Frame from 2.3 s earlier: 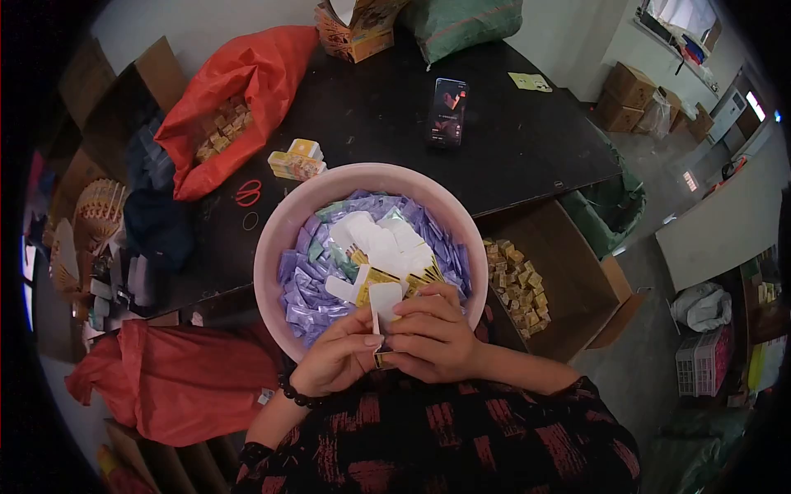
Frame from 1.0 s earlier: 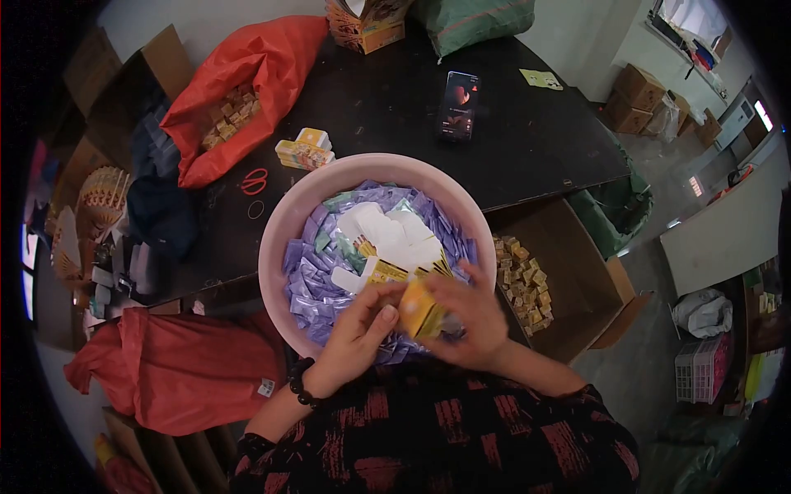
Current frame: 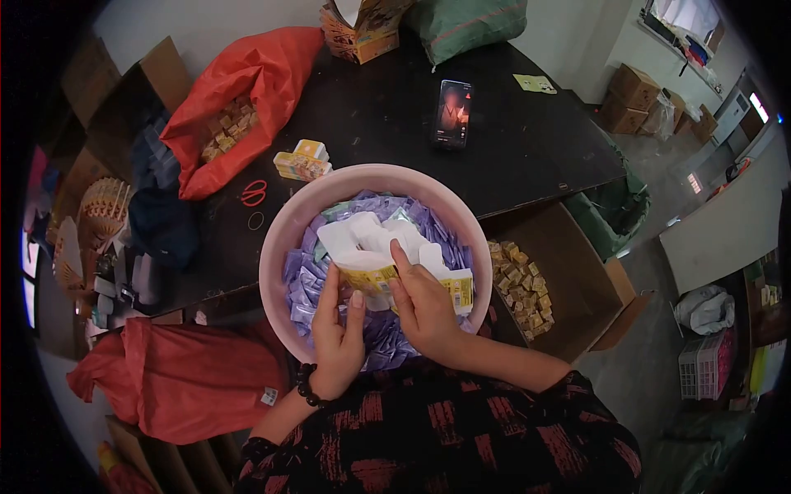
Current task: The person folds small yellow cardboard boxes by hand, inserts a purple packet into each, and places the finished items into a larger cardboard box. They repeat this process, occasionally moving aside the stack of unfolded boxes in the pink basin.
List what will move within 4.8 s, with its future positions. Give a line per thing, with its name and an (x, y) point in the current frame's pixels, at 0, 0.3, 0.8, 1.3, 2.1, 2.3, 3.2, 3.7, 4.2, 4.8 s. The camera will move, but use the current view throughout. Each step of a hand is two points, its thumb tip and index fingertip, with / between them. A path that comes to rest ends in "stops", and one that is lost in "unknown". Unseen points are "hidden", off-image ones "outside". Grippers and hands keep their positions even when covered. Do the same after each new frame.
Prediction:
small yellow cardboard box: (366, 272) (366, 277) (379, 313) (390, 317) (306, 287) (298, 285) (319, 280) (352, 303) (387, 315) (387, 315)
left hand: (359, 297)/(336, 261) (371, 305)/(349, 261) (378, 331)/(369, 295) (391, 337)/(370, 289) (302, 287)/(295, 271) (282, 285)/(275, 254) (321, 294)/(303, 267) (348, 312)/(348, 285) (364, 325)/(377, 296) (365, 318)/(376, 291)
right hand: (390, 288)/(391, 246) (384, 307)/(382, 258) (392, 330)/(383, 306) (395, 319)/(393, 302) (385, 345)/(366, 332) (389, 363)/(375, 357) (393, 311)/(393, 301) (402, 314)/(384, 303) (393, 350)/(389, 333) (392, 331)/(396, 312)

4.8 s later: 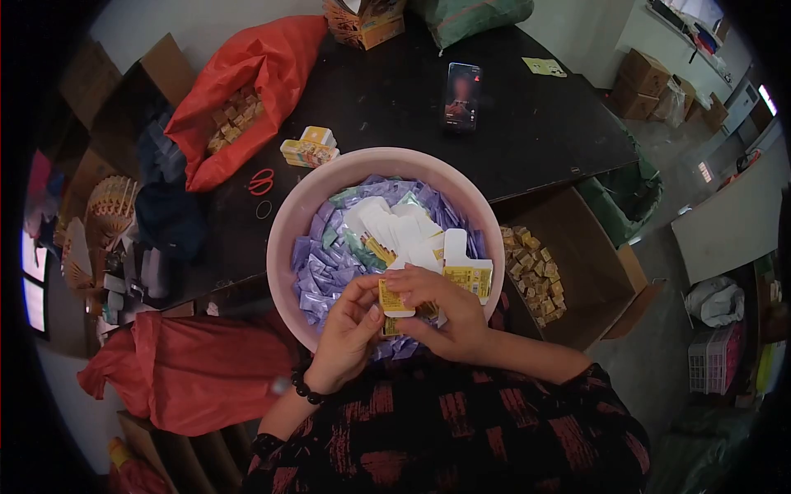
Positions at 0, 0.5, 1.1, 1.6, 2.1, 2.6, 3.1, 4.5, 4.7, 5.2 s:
small yellow cardboard box: (467, 279) (467, 279) (460, 283) (452, 282) (428, 284) (422, 303) (419, 313) (373, 272) (372, 286) (388, 299)
purple packet: hidden hidden hidden hidden hidden hidden hidden (411, 260) (404, 280) (400, 295)
left hand: (373, 306)/(385, 278) (380, 306)/(386, 284) (454, 294)/(438, 262) (435, 286)/(428, 258) (413, 293)/(409, 255) (423, 321)/(421, 274) (420, 315)/(400, 278) (376, 280)/(371, 247) (378, 294)/(364, 255) (376, 289)/(388, 266)
right hand: (401, 319)/(406, 298) (396, 333)/(389, 305) (523, 259)/(543, 230) (478, 289)/(487, 267) (450, 300)/(454, 269) (443, 310)/(440, 282) (439, 305)/(438, 291) (427, 272)/(427, 261) (423, 280)/(417, 273) (430, 294)/(414, 282)

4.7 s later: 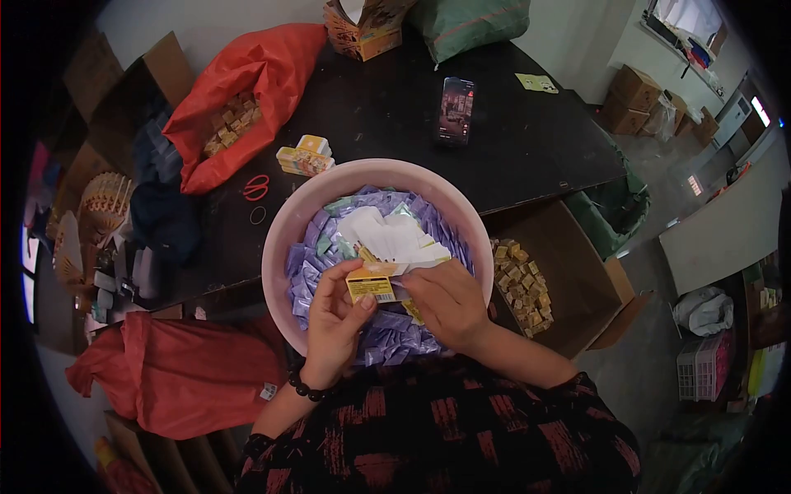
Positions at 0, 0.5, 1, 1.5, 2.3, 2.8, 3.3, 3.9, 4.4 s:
small yellow cardboard box: (371, 288) (387, 301) (398, 314) (405, 316) (532, 246) hidden hidden hidden hidden
small yellow cardboard box: hidden hidden (455, 283) (455, 283) (441, 296) (411, 267) (361, 243) (390, 296) (401, 299)
left hand: (372, 300)/(359, 262) (371, 295)/(382, 273) (390, 314)/(408, 283) (391, 304)/(411, 276) (434, 305)/(424, 258) (397, 287)/(366, 232) (358, 267)/(315, 228) (389, 311)/(360, 253) (393, 326)/(387, 271)
right hand: (416, 286)/(410, 279) (422, 300)/(407, 288) (398, 343)/(398, 319) (410, 321)/(410, 297) (513, 266)/(543, 231) (441, 296)/(454, 264) (438, 285)/(438, 257) (404, 330)/(408, 304) (407, 332)/(411, 287)

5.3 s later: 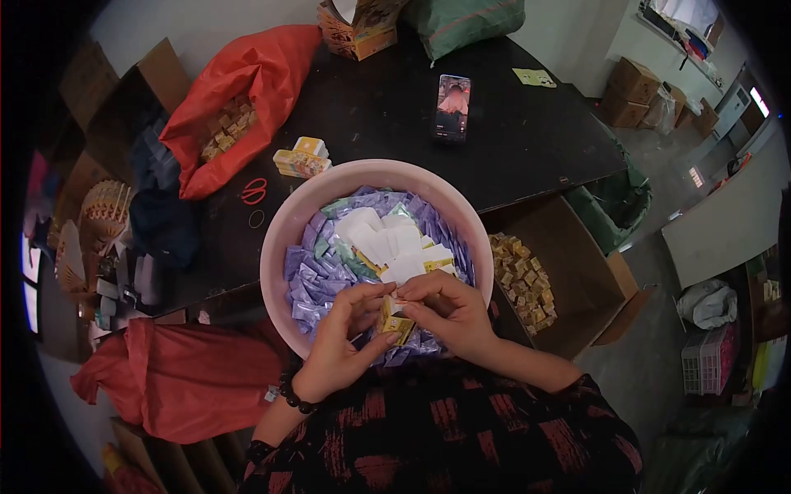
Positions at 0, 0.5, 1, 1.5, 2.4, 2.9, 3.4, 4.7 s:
small yellow cardboard box: (395, 321) (353, 309) (312, 288) (333, 294) (384, 327) (386, 309) (387, 310) (389, 326)
purple packet: hidden hidden hidden (379, 289) (376, 320) hidden hidden hidden
left hand: (395, 335)/(380, 287) (348, 313)/(345, 283) (305, 292)/(289, 256) (335, 300)/(325, 275) (361, 317)/(376, 303) (372, 315)/(384, 287) (374, 318)/(381, 280) (392, 330)/(393, 292)
right hand: (409, 315)/(405, 301) (394, 329)/(381, 303) (386, 351)/(384, 344) (400, 292)/(402, 282) (397, 333)/(388, 320) (385, 335)/(383, 315) (392, 327)/(390, 304) (408, 320)/(397, 304)

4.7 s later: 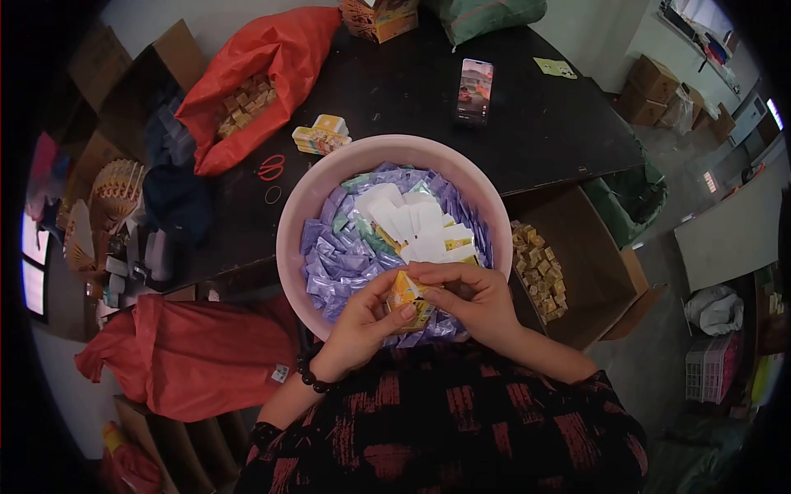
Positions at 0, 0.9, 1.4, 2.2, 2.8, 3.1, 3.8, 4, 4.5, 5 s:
small yellow cardboard box: (409, 300) (408, 288) (505, 243) hidden hidden hidden hidden hidden hidden hidden
small yellow cardboard box: (476, 263) (476, 263) (476, 263) (476, 263) (476, 263) (476, 263) (450, 285) (452, 282) (460, 234) (423, 263)
pink plastic basin of packets: (394, 245) (394, 245) (395, 246) (405, 259) (403, 255) (402, 254) (401, 245) stops
left hand: (410, 306)/(413, 268) (411, 288)/(413, 259) (303, 259)/(279, 231) (291, 241)/(283, 210) (351, 386)/(353, 366) (371, 365)/(381, 337) (404, 327)/(407, 272) (381, 307)/(400, 260) (384, 256)/(382, 198) (401, 274)/(400, 236)
right hand: (427, 296)/(418, 279) (427, 298)/(422, 274) (492, 261)/(521, 221) (503, 289)/(506, 255) (506, 282)/(517, 253) (506, 280)/(518, 252) (463, 282)/(484, 251) (464, 284)/(479, 257) (470, 233)/(472, 228) (426, 282)/(433, 239)

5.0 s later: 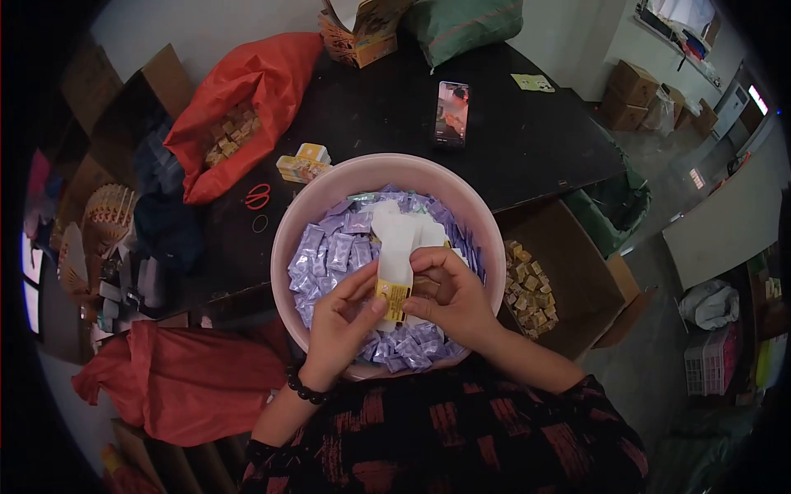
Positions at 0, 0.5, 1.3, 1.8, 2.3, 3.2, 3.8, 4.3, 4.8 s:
small yellow cardboard box: (394, 291) (391, 314) (392, 321) (384, 319) (363, 298) (381, 302) (388, 319) (401, 316) (390, 322)
left hand: (383, 299)/(380, 263) (389, 338)/(382, 292) (391, 339)/(379, 293) (381, 327)/(378, 300) (360, 300)/(360, 273) (369, 304)/(376, 288) (379, 321)/(398, 293) (376, 318)/(396, 288) (385, 322)/(391, 288)
right hand: (407, 306)/(411, 265) (407, 322)/(393, 309) (403, 318)/(396, 301) (456, 238)/(459, 224) (465, 233)/(466, 221) (419, 312)/(404, 300) (400, 351)/(395, 342) (399, 329)/(401, 309) (404, 338)/(389, 303)

